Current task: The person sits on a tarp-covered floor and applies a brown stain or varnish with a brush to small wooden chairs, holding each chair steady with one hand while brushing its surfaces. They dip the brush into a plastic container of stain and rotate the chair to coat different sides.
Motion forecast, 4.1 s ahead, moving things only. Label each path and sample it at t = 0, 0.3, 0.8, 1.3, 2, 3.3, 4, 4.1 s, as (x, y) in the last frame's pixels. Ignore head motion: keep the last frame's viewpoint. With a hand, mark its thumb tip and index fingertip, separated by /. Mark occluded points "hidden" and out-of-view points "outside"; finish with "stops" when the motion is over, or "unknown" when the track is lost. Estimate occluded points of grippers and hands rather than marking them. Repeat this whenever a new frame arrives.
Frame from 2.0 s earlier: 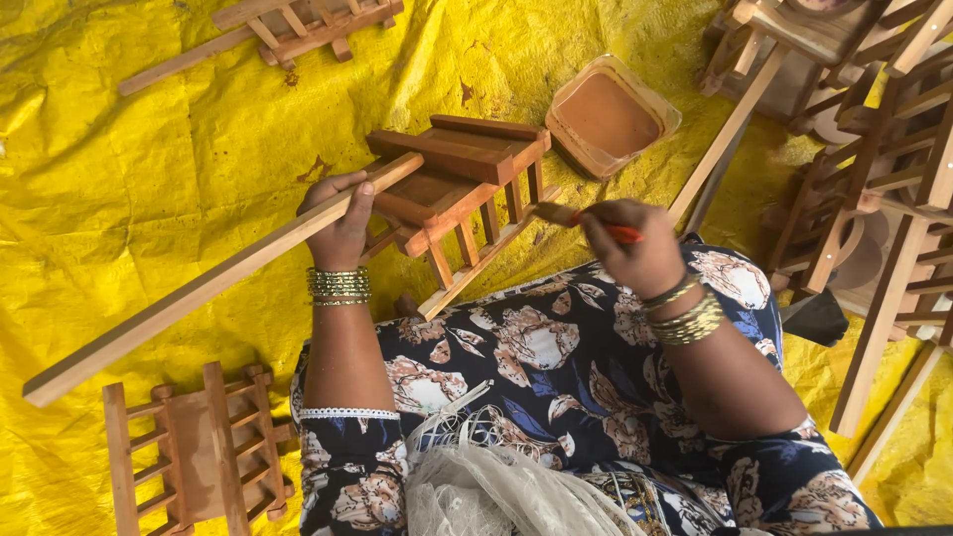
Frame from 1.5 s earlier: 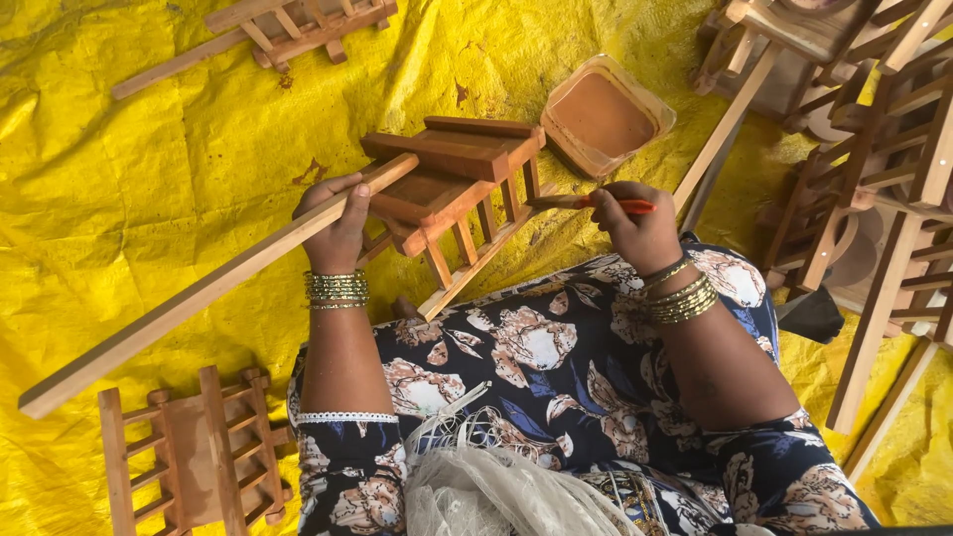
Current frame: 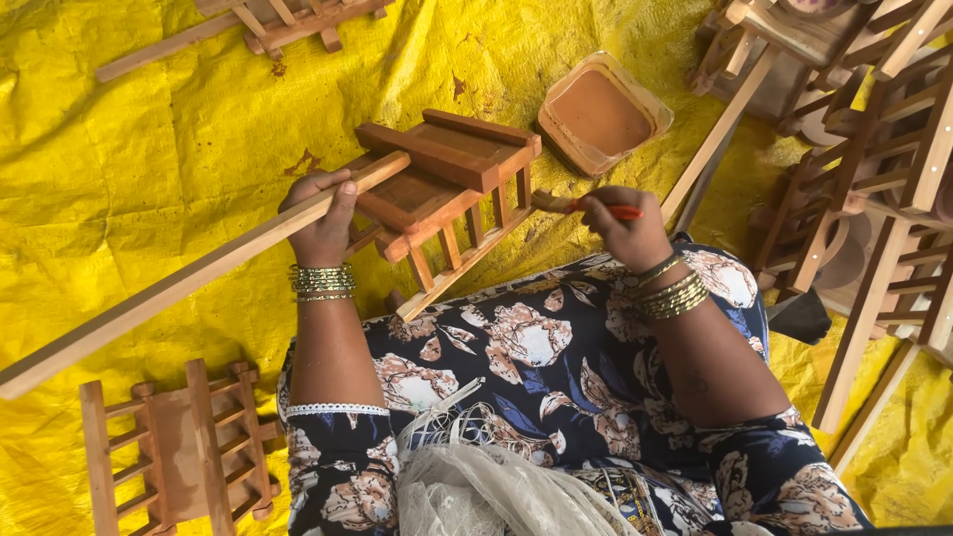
red-handled paintbrush: (582, 207) (620, 166) (661, 135) (666, 152) (687, 159) (547, 230) (545, 232) (564, 242)
left hand: (351, 182)/(345, 175) (346, 182)/(341, 175) (349, 178)/(344, 172) (347, 177)/(341, 171) (368, 173)/(358, 167) (390, 178)/(377, 173) (381, 177)/(368, 173) (376, 174)/(364, 170)
right hand: (586, 202)/(579, 200) (620, 161)/(623, 158) (668, 128)/(669, 130) (668, 143)/(671, 146) (689, 152)/(692, 151) (558, 224)/(552, 223) (551, 233)/(546, 229) (575, 241)/(566, 238)

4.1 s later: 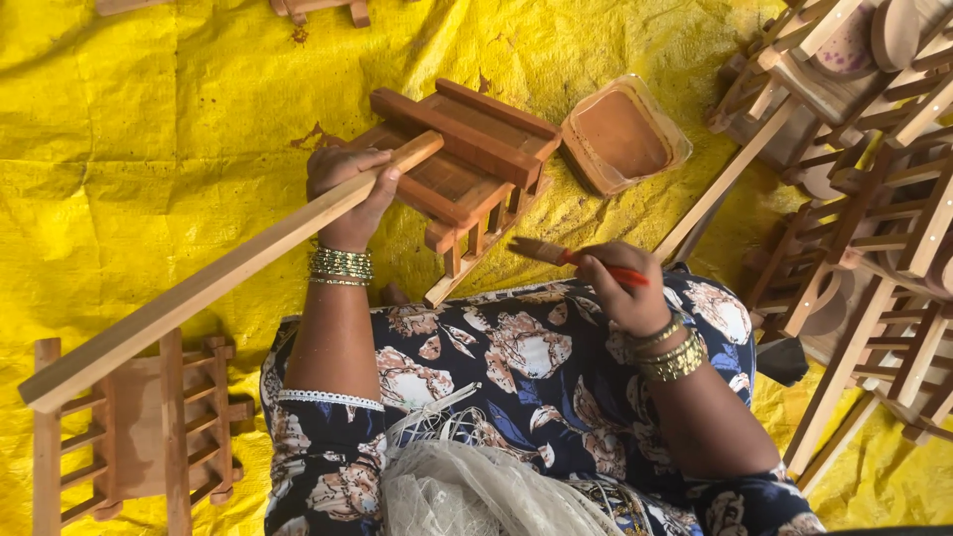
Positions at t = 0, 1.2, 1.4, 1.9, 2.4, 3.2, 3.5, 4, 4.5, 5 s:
small wooden cart frame with long pole: (453, 170) (434, 173) (434, 172) (431, 168) (432, 169) (434, 168) (440, 172) (438, 169) (440, 162) (434, 157)
red-handled paintbrush: (575, 261) (535, 262) (557, 231) (559, 231) (527, 274) (504, 283) (499, 286) (495, 296) (493, 309) (499, 322)
left hand: (399, 166)/(386, 160) (371, 165)/(364, 158) (370, 165)/(363, 157) (366, 162)/(357, 154) (366, 163)/(359, 154) (367, 162)/(361, 152) (377, 167)/(368, 155) (377, 170)/(370, 156) (376, 160)/(369, 149) (373, 151)/(367, 144)
right hand: (587, 261)/(577, 257) (547, 266)/(541, 260) (570, 232)/(563, 227) (557, 235)/(557, 226) (539, 271)/(532, 268) (516, 294)/(512, 290) (504, 296)/(498, 288) (499, 300)/(494, 291) (505, 320)/(499, 310) (511, 342)/(504, 327)

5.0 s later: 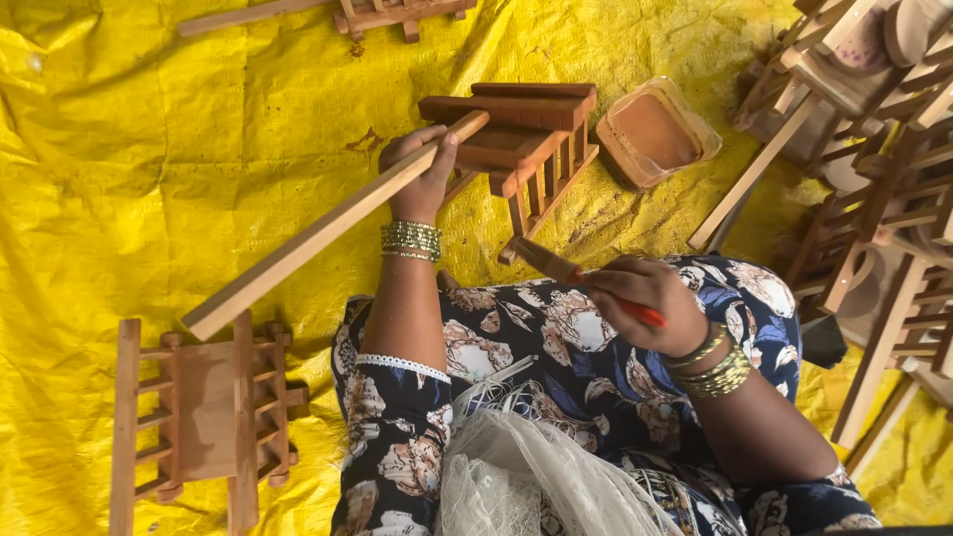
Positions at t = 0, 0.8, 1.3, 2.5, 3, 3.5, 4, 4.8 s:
small wooden cart frame with long pole: (506, 141) (511, 149) (503, 138) (501, 138) (485, 124) (464, 125) (477, 135) (472, 140)
red-handled paintbrush: (582, 278) (563, 274) (560, 265) (570, 245) (556, 214) (570, 180) (569, 134) (545, 127)
left hand: (454, 136)/(444, 132) (469, 141)/(457, 137) (449, 133)/(440, 130) (444, 131)/(433, 129) (425, 128)/(421, 131) (453, 133)/(442, 122) (462, 128)/(460, 126) (458, 129)/(451, 128)
right hand: (595, 296)/(587, 283) (578, 277)/(568, 272) (568, 290)/(555, 274) (579, 278)/(572, 257) (563, 246)/(564, 225) (567, 219)/(574, 183) (563, 173)/(565, 138) (557, 159)/(540, 136)

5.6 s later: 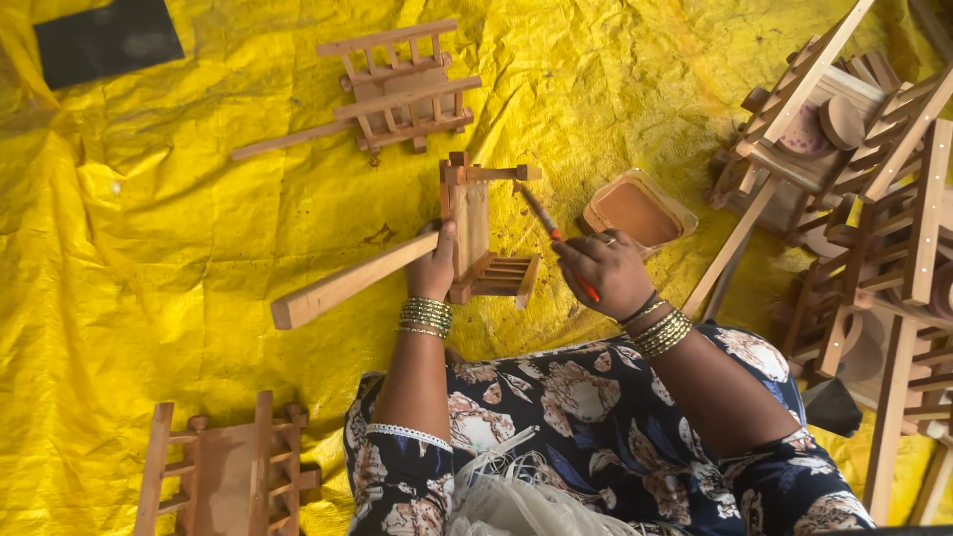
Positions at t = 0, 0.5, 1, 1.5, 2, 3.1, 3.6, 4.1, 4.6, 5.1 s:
small wooden cart frame with long pole: (469, 232) (469, 227) (472, 231) (459, 228) (467, 243) (471, 248) (476, 248) (467, 247) stops
red-handled paintbrush: (555, 237) (555, 224) (539, 232) (546, 216) (534, 228) (540, 237) (544, 233) (568, 239) (572, 239) (563, 241)
left hand: (451, 227)/(451, 229) (450, 224)/(449, 224) (453, 226)/(452, 227) (440, 224)/(442, 232) (435, 228)/(439, 247) (438, 239)/(433, 246) (443, 239)/(442, 248) (427, 238)/(428, 247) (418, 241)/(427, 263) (414, 242)/(428, 260)
right hand: (562, 265)/(555, 244) (561, 248)/(554, 231) (548, 257)/(537, 238) (553, 242)/(545, 222) (543, 249)/(530, 230) (547, 249)/(535, 237) (549, 250)/(540, 238) (576, 262)/(566, 247) (582, 261)/(569, 246) (573, 265)/(560, 248)

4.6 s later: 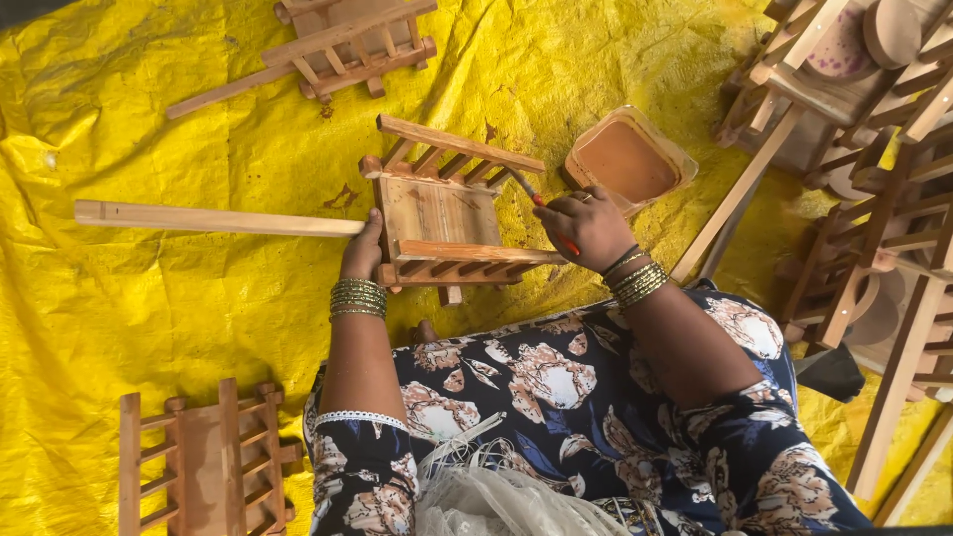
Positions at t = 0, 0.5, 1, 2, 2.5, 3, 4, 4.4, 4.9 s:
red-handled paintbrush: (539, 203) (531, 204) (504, 204) (533, 216) (525, 201) (528, 211) (551, 203) (532, 226) (546, 208)
left hand: (374, 207)/(392, 226) (370, 207)/(392, 223) (374, 212)/(396, 235) (364, 217)/(382, 234) (364, 213)/(386, 229) (362, 221)/(380, 235) (383, 224)/(384, 233) (387, 237)/(383, 241) (387, 233)/(384, 237)
right hand: (551, 227)/(535, 211) (542, 231)/(527, 212) (522, 231)/(507, 216) (541, 223)/(527, 214) (533, 218)/(530, 202) (539, 236)/(534, 218) (561, 199)/(557, 195) (556, 232)/(542, 231) (584, 223)/(563, 219)

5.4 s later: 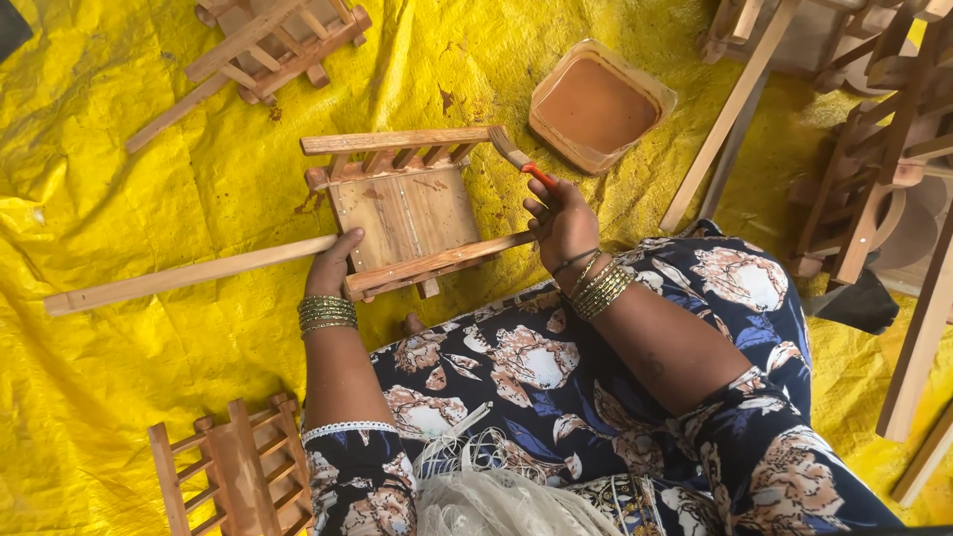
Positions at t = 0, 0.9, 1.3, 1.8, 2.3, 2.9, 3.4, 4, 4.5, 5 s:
small wooden cart frame with long pole: (399, 217) (400, 216) (400, 213) (401, 212) (401, 213) (400, 203) (395, 205) (410, 200) stops
red-handled paintbrush: (527, 167) (505, 172) (543, 162) (525, 169) (497, 168) (390, 178) (383, 198) (456, 180) (416, 196) (619, 131)
left hand: (358, 228)/(358, 223) (360, 228)/(361, 228) (362, 227)/(364, 230) (361, 226)/(364, 227) (362, 224)/(366, 227) (370, 217)/(375, 223) (374, 215)/(378, 223) (393, 220)/(388, 210) (392, 218)/(390, 203) (378, 225)/(378, 214)
right hand: (566, 184)/(547, 179) (535, 188)/(518, 178) (573, 176)/(561, 165) (539, 187)/(533, 171) (519, 200)/(510, 176) (428, 212)/(413, 187) (417, 224)/(405, 201) (477, 196)/(469, 174) (457, 232)/(433, 203) (621, 141)/(628, 127)

